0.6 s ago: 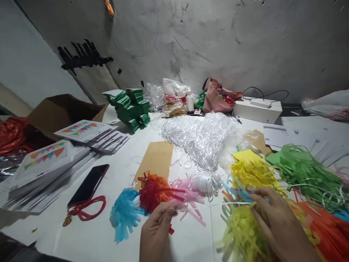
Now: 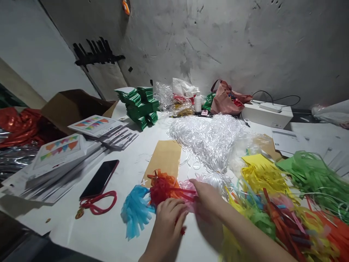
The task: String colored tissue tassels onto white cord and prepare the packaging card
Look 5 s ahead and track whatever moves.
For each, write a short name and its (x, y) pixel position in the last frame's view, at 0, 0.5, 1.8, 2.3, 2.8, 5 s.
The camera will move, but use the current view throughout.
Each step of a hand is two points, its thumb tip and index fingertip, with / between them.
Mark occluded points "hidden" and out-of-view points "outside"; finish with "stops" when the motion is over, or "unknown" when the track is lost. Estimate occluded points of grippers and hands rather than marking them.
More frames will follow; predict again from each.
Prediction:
pink tissue tassel: (190, 195) (218, 199) (235, 261) outside (232, 258) (259, 219)
red tissue tassel: (161, 192) (175, 199) stops
white cord: hidden hidden (254, 220) (234, 226) (224, 219) (206, 220)
left hand: (184, 211)/(189, 209) (201, 221)/(205, 229) (221, 235)/(222, 237) unknown
right hand: (197, 197)/(191, 187) (230, 207)/(230, 216) (250, 224)/(239, 223) (230, 238)/(230, 239) (227, 227)/(225, 230) (219, 224)/(211, 207)

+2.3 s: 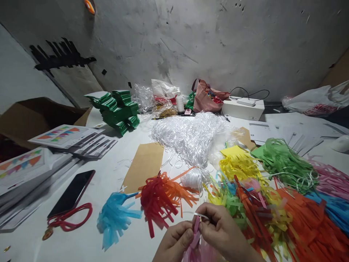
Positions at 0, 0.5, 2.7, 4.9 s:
pink tissue tassel: (199, 247) (197, 245) (225, 205) (225, 205)
red tissue tassel: (156, 202) (156, 202) (156, 202) (194, 245)
white cord: (201, 215) (194, 211) (176, 215) (191, 216)
right hand: (196, 226)/(196, 228) (196, 217)/(196, 221) (192, 217)/(184, 202) (187, 219)/(188, 226)

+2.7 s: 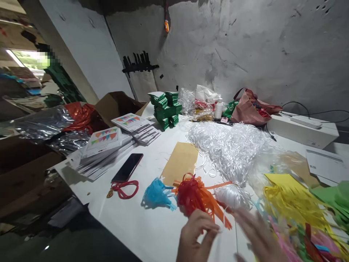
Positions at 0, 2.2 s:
red tissue tassel: (190, 196) outside
white cord: (222, 231) (238, 241)
left hand: (213, 228)/(217, 234) (237, 253)/(238, 256)
right hand: (235, 241)/(228, 219) (234, 243)/(234, 251)

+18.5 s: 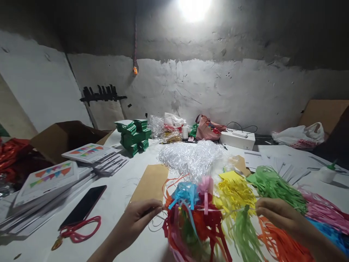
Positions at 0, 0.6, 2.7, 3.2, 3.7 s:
yellow tissue tassel: (223, 222) (229, 229) hidden hidden (235, 247)
pink tissue tassel: (206, 191) (208, 204) (211, 195) (216, 199) (234, 227)
blue tissue tassel: (184, 195) (182, 208) (198, 213) (198, 204) (203, 203)
orange tissue tassel: (170, 207) (171, 212) (192, 240) (187, 222) (186, 211)
white cord: (162, 213) (160, 214) outside outside outside
multicolored tassel garland: (204, 226) (202, 230) (210, 225) (208, 219) (217, 234)
left hand: (160, 208)/(162, 214) (159, 215)/(159, 224) unknown
right hand: (260, 205)/(261, 215) (262, 214)/(265, 227) outside unknown

